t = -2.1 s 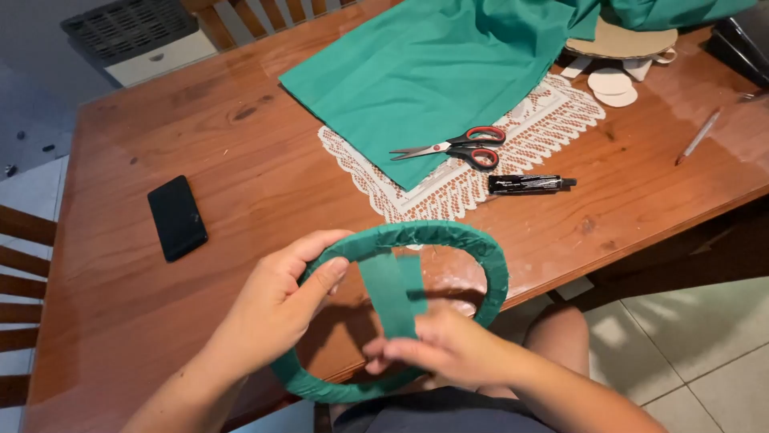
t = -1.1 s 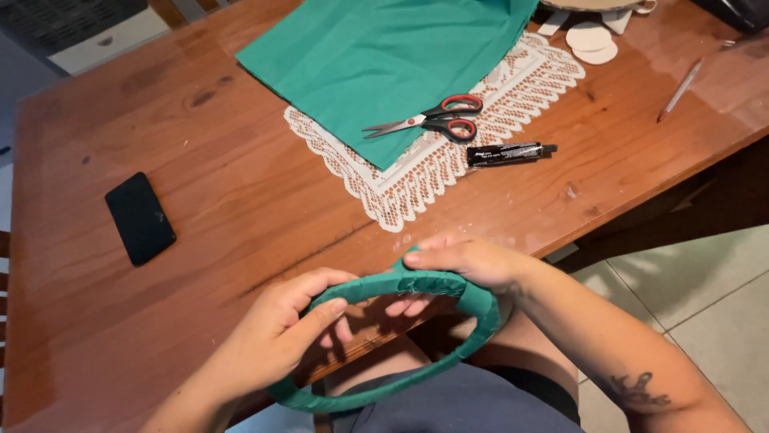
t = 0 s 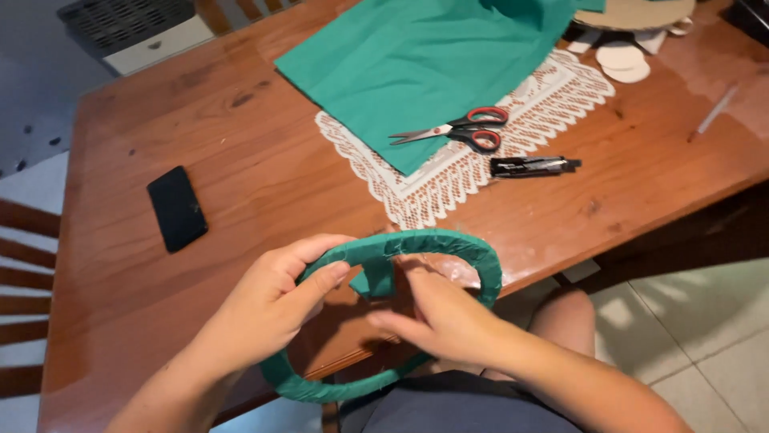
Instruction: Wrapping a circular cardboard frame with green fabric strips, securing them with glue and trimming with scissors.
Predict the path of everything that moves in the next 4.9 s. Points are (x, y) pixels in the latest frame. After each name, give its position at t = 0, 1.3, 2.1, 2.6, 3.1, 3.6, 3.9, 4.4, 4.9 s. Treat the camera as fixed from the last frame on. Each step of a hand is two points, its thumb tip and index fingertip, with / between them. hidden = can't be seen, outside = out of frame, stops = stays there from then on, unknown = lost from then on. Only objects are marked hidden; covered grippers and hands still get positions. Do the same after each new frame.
green fabric-wrapped ring: (381, 315) (386, 315) (377, 308) (375, 315) (367, 315) (365, 316) stops
green fabric strip: (376, 279) (371, 283) (372, 321) (382, 174) (385, 212) (376, 267) (377, 269) (381, 291) (397, 276)
left hand: (348, 264)/(370, 262) (350, 245)/(363, 245) (341, 234)/(343, 249) (344, 244)/(345, 266) (350, 262)/(364, 221) (343, 252)/(359, 238) (343, 251)/(362, 246) (338, 246)/(356, 238) (341, 248)/(356, 239)
right hand: (371, 317)/(382, 275) (367, 305)/(365, 338) (393, 392)/(397, 401) (401, 203)/(379, 199) (370, 197)/(376, 221) (447, 180)/(431, 178) (375, 292)/(379, 247) (381, 329)/(384, 346) (419, 323)/(395, 308)

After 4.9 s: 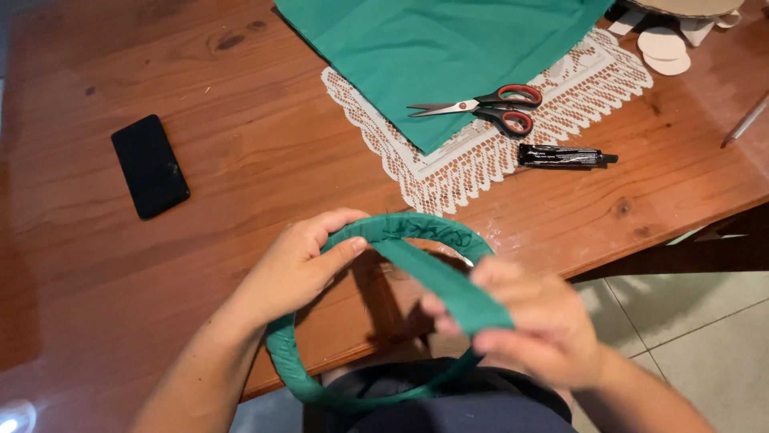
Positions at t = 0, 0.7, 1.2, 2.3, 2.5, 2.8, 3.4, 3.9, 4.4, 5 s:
green fabric-wrapped ring: (384, 313) (396, 326) (401, 329) (393, 313) (393, 311) (393, 313) (401, 317) (399, 316) (407, 320) (407, 330)
green fabric strip: (447, 286) (433, 215) (408, 267) (413, 268) (413, 269) (415, 290) (447, 219) hidden hidden hidden
left hand: (364, 240)/(380, 229) (370, 260)/(389, 248) (402, 259)/(422, 221) (395, 237)/(403, 243) (396, 233)/(404, 240) (394, 234)/(402, 238) (401, 243)/(428, 236) (408, 235)/(406, 251) (406, 241)/(402, 264) (413, 254)/(435, 241)
right hand: (476, 346)/(442, 323) (426, 214)/(408, 228) (422, 243)/(398, 255) (409, 272)/(410, 289) (430, 274)/(402, 259) (416, 323)/(401, 333) (472, 199)/(443, 210) (511, 192)/(493, 172) (429, 259)/(412, 248) (415, 295)/(406, 281)

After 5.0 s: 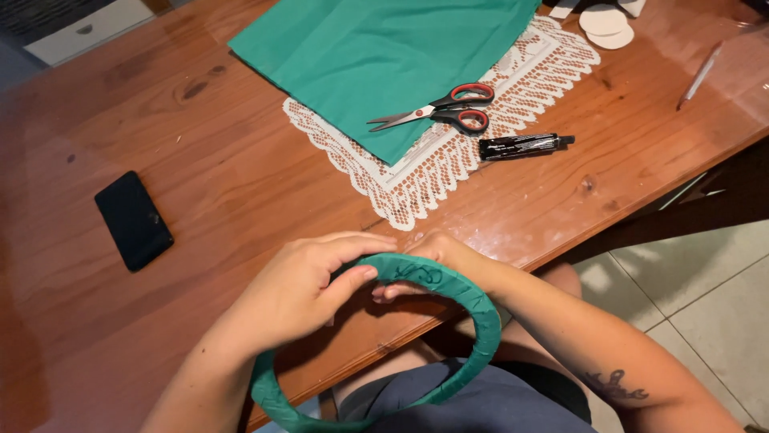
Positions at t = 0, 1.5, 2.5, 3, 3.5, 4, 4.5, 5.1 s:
green fabric-wrapped ring: (376, 343) (348, 337) (375, 345) (378, 343) (377, 339) (380, 344) (378, 350) (378, 351)
green fabric strip: hidden (384, 266) (394, 254) hidden hidden hidden hidden hidden
left hand: (371, 268)/(394, 251) (351, 252)/(374, 246) (387, 267)/(382, 262) (401, 262)/(409, 251) (394, 253)/(396, 254) (399, 256)/(401, 275) (396, 273)/(398, 286) (400, 272)/(398, 285)
right hand: (389, 306)/(379, 293) (394, 263)/(396, 260) (395, 257)/(403, 265) (404, 230)/(399, 258) (395, 271)/(397, 243) (409, 263)/(408, 255) (408, 266)/(401, 263) (406, 275)/(396, 256)

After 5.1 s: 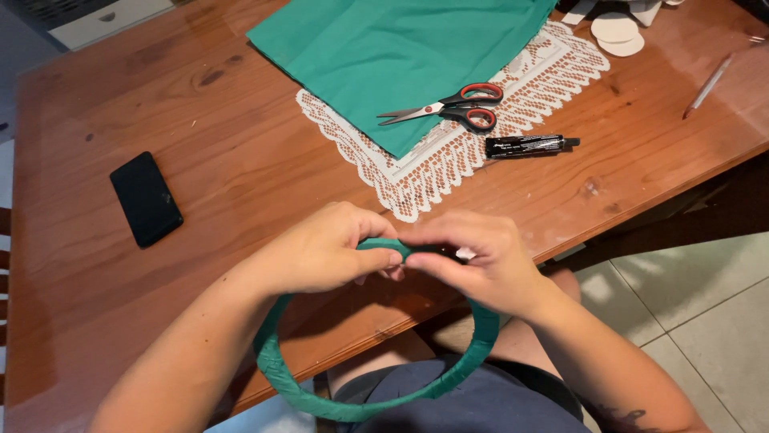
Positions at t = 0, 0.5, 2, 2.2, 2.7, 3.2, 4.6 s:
green fabric-wrapped ring: (376, 328) (386, 293) (390, 265) (379, 262) (331, 262) (332, 264) (281, 222)
left hand: (401, 255)/(399, 269) (289, 161)/(334, 204) (290, 227)/(303, 218) (278, 219)/(292, 228) (272, 174)/(280, 178) (389, 257)/(370, 236) (408, 192)/(404, 184)
right hand: (406, 257)/(398, 238) (462, 203)/(465, 186) (497, 188)/(494, 183) (491, 196)/(479, 187) (467, 210)/(449, 241) (456, 190)/(442, 175) (416, 196)/(435, 195)

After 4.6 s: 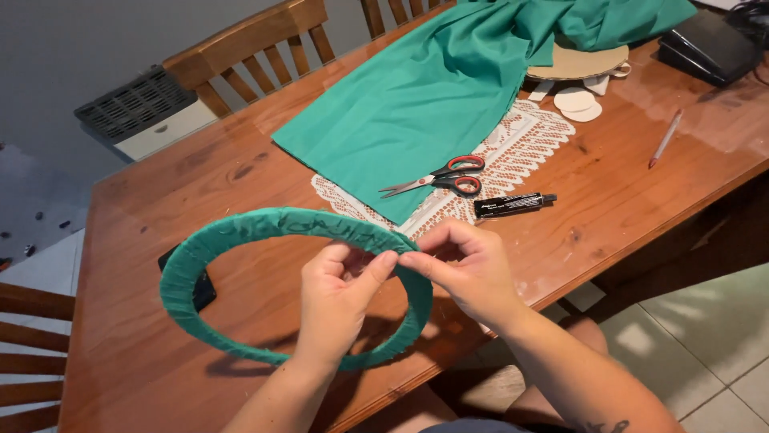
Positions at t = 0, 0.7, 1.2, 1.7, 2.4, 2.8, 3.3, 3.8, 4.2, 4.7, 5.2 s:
green fabric-wrapped ring: (296, 289) (312, 286) (309, 289) (319, 287) (321, 288) (300, 265) (280, 277) (288, 272) (250, 289) (235, 319) (255, 322)
red and black scissors: (436, 179) (436, 179) (436, 179) (436, 179) (435, 180) (438, 183) (430, 186) (430, 186) (439, 181) (439, 182) (478, 229)
left hand: (394, 256)/(391, 250) (397, 245)/(392, 245) (404, 256)/(396, 247) (390, 259)/(380, 223) (384, 267)/(380, 231) (401, 264)/(388, 235) (391, 263)/(382, 252) (405, 278)/(400, 260) (350, 310)/(346, 290) (318, 278)/(309, 254) (335, 233)/(323, 248)
right hand: (403, 259)/(418, 256) (414, 247)/(420, 244) (413, 254)/(420, 249) (480, 186)/(479, 173) (458, 184)/(459, 172) (468, 193)/(462, 176) (420, 182)/(409, 175) (381, 236)/(376, 222) (472, 182)/(467, 169) (470, 189)/(474, 168) (539, 214)/(520, 208)

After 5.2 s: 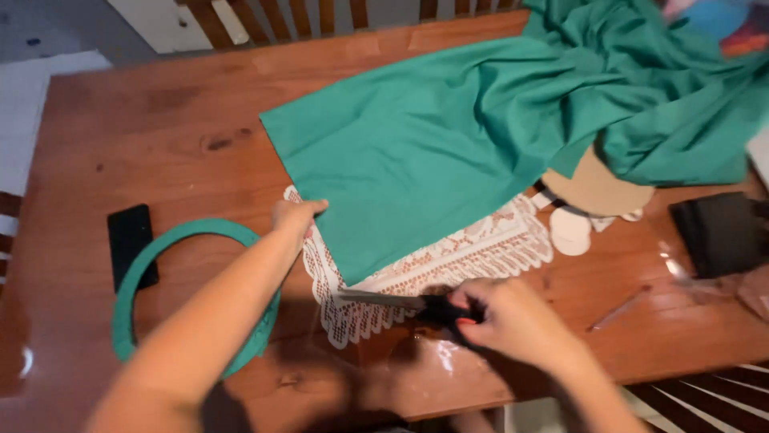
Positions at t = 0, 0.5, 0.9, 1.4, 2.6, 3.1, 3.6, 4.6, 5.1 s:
red and black scissors: (427, 306) (458, 312) (426, 269) (406, 250) (405, 246) (401, 242) (394, 232) (386, 201) (379, 189)
large green fabric sheet: (475, 132) (486, 107) (493, 80) (475, 83) (478, 88) (479, 89) (468, 89) (484, 91) (487, 87)
left hand: (326, 203)/(311, 214) (364, 208)/(354, 207) (384, 214)/(380, 215) (384, 216)/(371, 223) (386, 219)/(377, 225) (386, 221)/(377, 228) (386, 224)/(379, 227) (379, 242)/(375, 245) (380, 245)/(382, 245)
right hand: (469, 325)/(460, 315) (454, 330)/(466, 348) (422, 280)/(431, 302) (400, 264)/(413, 280) (397, 258)/(411, 274) (393, 256)/(409, 269) (387, 246)/(403, 260) (385, 212)/(390, 225) (379, 199)/(387, 219)

